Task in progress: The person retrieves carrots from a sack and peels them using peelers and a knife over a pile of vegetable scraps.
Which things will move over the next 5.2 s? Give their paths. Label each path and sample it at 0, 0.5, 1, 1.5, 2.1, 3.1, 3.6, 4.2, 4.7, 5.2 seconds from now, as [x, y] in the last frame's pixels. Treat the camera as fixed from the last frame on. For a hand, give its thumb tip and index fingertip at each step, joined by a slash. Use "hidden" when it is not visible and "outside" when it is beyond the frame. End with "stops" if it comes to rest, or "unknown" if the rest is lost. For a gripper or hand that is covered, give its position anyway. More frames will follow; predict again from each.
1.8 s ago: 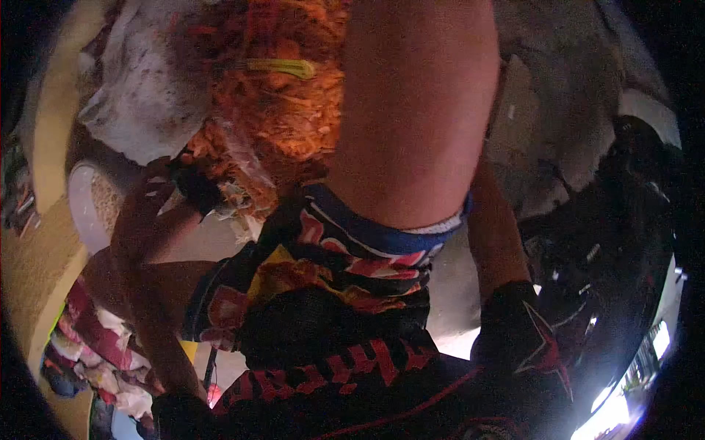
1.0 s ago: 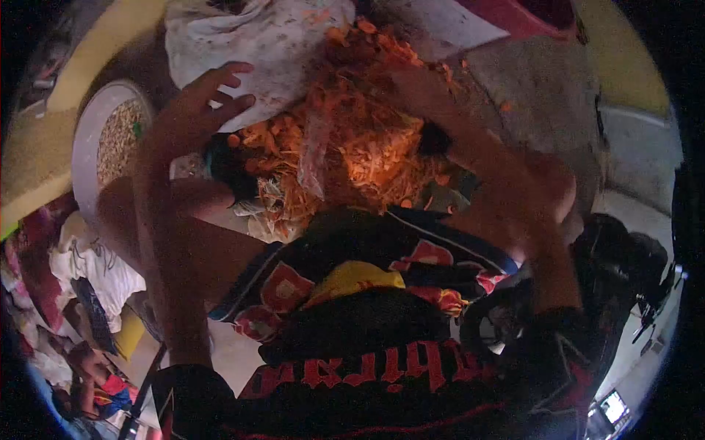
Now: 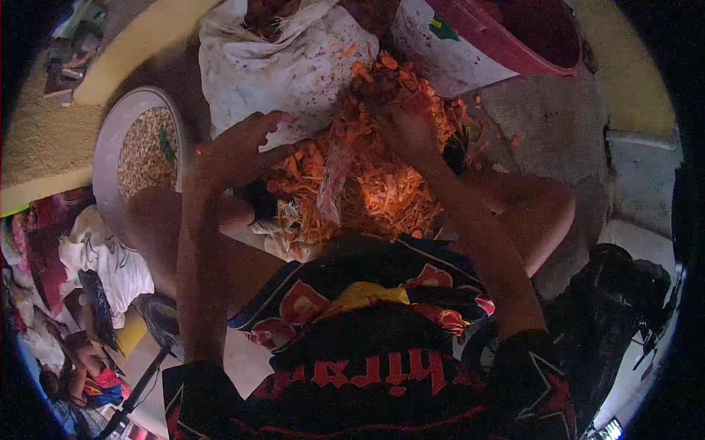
yellow-green handled knife: [386, 136] [378, 139] [380, 116] [383, 87] [456, 93] [463, 91] [467, 90] [457, 53] [429, 74] [403, 95]
orange plastic peeler: hidden hidden hidden hidden hidden hidden [416, 101] [396, 71] [394, 93] [392, 113]
carrot: hidden hidden hidden hidden hidden hidden hidden [236, 52] [252, 50] [279, 69]
left hand: [290, 152]/[288, 117] [292, 149]/[287, 119] [293, 152]/[291, 119] [299, 148]/[293, 118] [313, 148]/[308, 117] [252, 27]/[256, 21] [271, 27]/[272, 19] [227, 20]/[223, 19] [261, 61]/[253, 43] [275, 98]/[276, 71]
right hand: [382, 126]/[389, 101] [382, 120]/[395, 96] [365, 150]/[370, 117] [385, 113]/[368, 103] [466, 76]/[448, 71] [423, 118]/[426, 108] [435, 87]/[442, 77] [449, 62]/[432, 46] [430, 115]/[423, 86] [406, 107]/[401, 84]

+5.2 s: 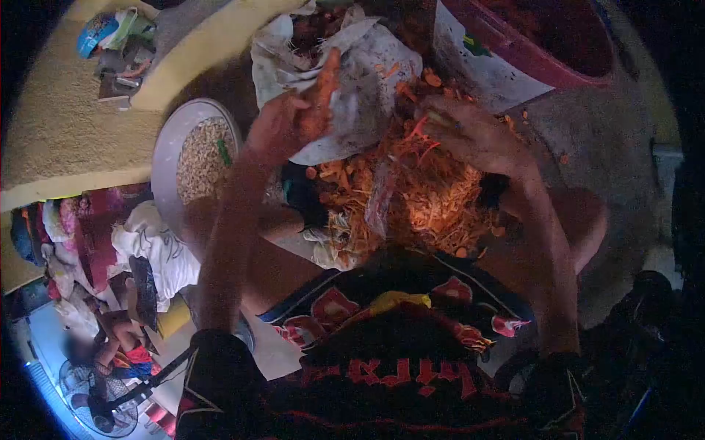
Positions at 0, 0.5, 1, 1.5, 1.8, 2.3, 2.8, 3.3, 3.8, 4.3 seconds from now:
yellow-green handled knife: [436, 117] [423, 120] [444, 105] [422, 128] [426, 132] [455, 98] [487, 123] [438, 151] [439, 135] [455, 101]
orange plastic peeler: [424, 134] [417, 153] [416, 157] [414, 161] [413, 164] [448, 139] [424, 153] [392, 180] [398, 154] [412, 117]
carrot: [322, 93] [378, 131] [384, 142] [377, 140] [380, 138] [384, 153] [373, 164] [381, 175] [372, 176] [369, 165]
left hand: [319, 120]/[319, 95] [384, 133]/[378, 130] [391, 150]/[386, 133] [385, 139]/[383, 126] [394, 141]/[387, 128] [392, 159]/[388, 139] [363, 128]/[382, 117] [376, 132]/[394, 129] [374, 136]/[394, 137] [361, 127]/[386, 126]
right hand: [433, 130]/[429, 107] [412, 136]/[415, 113] [438, 123]/[437, 106] [417, 146]/[422, 127] [417, 145]/[424, 128] [450, 123]/[458, 107] [428, 128]/[435, 107] [385, 181]/[385, 132] [394, 152]/[400, 119] [416, 101]/[420, 89]

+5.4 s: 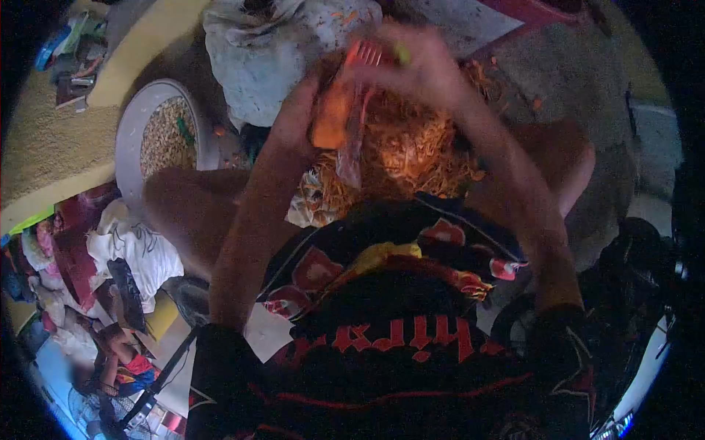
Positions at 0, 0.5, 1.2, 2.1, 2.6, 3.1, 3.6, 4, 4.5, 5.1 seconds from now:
yellow-green handled knife: [402, 53] [434, 13] [397, 74] [415, 30] [442, 5] [434, 17] [420, 22] [433, 1] [419, 37] outside
orange plastic peeler: [358, 77] [383, 31] [339, 101] [372, 52] [382, 19] [380, 37] [366, 51] [384, 20] [365, 54] [378, 15]
right hand: [353, 90]/[353, 50] [391, 1]/outside [354, 73]/[356, 45] [363, 69]/[363, 29] [381, 16]/outside [376, 33]/[376, 9] [372, 36]/[370, 18] [387, 6]/[384, 0] [361, 52]/[367, 19] [376, 18]/outside

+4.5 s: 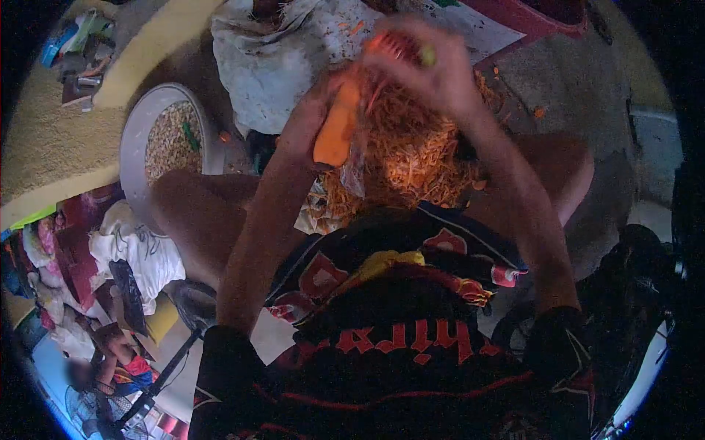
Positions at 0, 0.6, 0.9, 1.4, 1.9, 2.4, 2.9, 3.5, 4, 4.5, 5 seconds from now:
yellow-green handled knife: [426, 53] [446, 13] [435, 26] [447, 17] [416, 62] [403, 83] [402, 80] [422, 46] [442, 13] [451, 14] [422, 51]
orange plastic peeler: [374, 68] [388, 31] [383, 46] [391, 35] [368, 82] [345, 106] [345, 106] [373, 66] [386, 32] [392, 33] [371, 72]
left hand: [332, 74]/[360, 76] [334, 69]/[352, 67] [333, 69]/[355, 68] [332, 70]/[353, 72] [317, 65]/[347, 60] [329, 67]/[347, 63] [316, 85]/[345, 67] [333, 64]/[353, 61] [333, 72]/[356, 70] [335, 67]/[356, 66] [321, 69]/[344, 63]
right hand: [371, 66]/[378, 35] [386, 34]/[385, 11] [385, 38]/[386, 21] [394, 26]/[400, 7] [360, 79]/[360, 47] [356, 85]/[356, 49] [347, 106]/[345, 60] [372, 61]/[378, 33] [389, 18]/[396, 4] [390, 30]/[394, 6] [365, 68]/[366, 43]

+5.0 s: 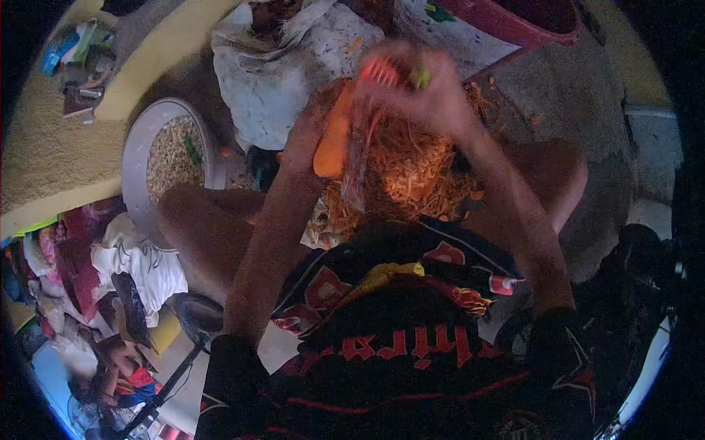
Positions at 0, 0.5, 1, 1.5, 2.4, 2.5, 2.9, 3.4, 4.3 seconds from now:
yellow-green handled knife: [420, 75] [401, 110] [411, 71] [429, 54] [426, 49] [431, 46] [411, 81] [454, 36] [453, 31]
orange plastic peeler: [371, 97] [346, 133] [366, 91] [379, 68] [369, 75] [374, 73] [359, 109] [403, 53] [398, 45]
carrot: [335, 132] [333, 141] [336, 137] [338, 138] [348, 80] [351, 81] [348, 122] [351, 108] [349, 102]
left hand: [323, 92]/[345, 85] [328, 88]/[349, 85] [331, 92]/[352, 91] [331, 89]/[354, 86] [315, 98]/[341, 92] [324, 91]/[345, 86] [333, 96]/[361, 85] [338, 94]/[357, 90] [335, 87]/[358, 82]
right hand: [366, 94]/[367, 68] [353, 125]/[354, 94] [366, 97]/[367, 69] [379, 66]/[387, 41] [371, 66]/[373, 46] [375, 60]/[379, 43] [364, 107]/[363, 74] [405, 44]/[407, 23] [412, 29]/[412, 12]

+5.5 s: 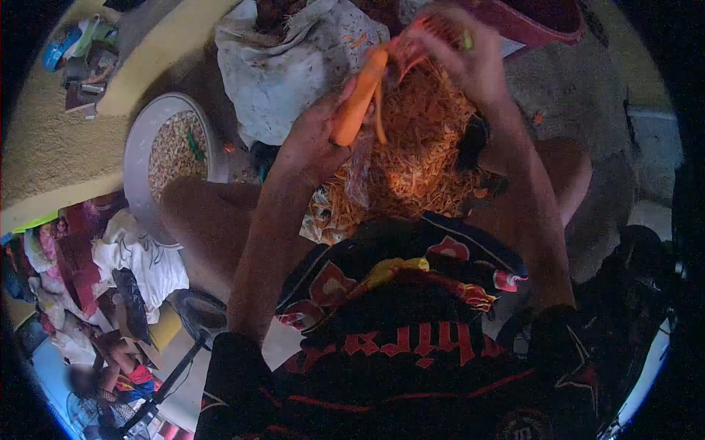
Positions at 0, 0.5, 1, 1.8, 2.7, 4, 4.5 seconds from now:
yellow-green handled knife: [466, 38] [481, 20] [472, 40] [489, 22] [415, 58] [403, 73] [398, 89]
orange plastic peeler: [410, 49] [421, 33] [415, 49] [424, 33] [399, 87] [402, 117] [391, 128]
carrot: [358, 98] [358, 101] [360, 101] [352, 99] [332, 87] [358, 105] [333, 73]
left hand: [347, 89]/[363, 82] [364, 117]/[361, 84] [347, 85]/[365, 75] [335, 81]/[360, 74] [319, 73]/[344, 69] [367, 95]/[374, 94] [341, 72]/[338, 64]
right hand: [416, 40]/[420, 18] [417, 37]/[420, 19] [416, 46]/[420, 23] [430, 21]/[434, 4] [399, 68]/[403, 49] [403, 90]/[401, 70] [389, 107]/[390, 85]

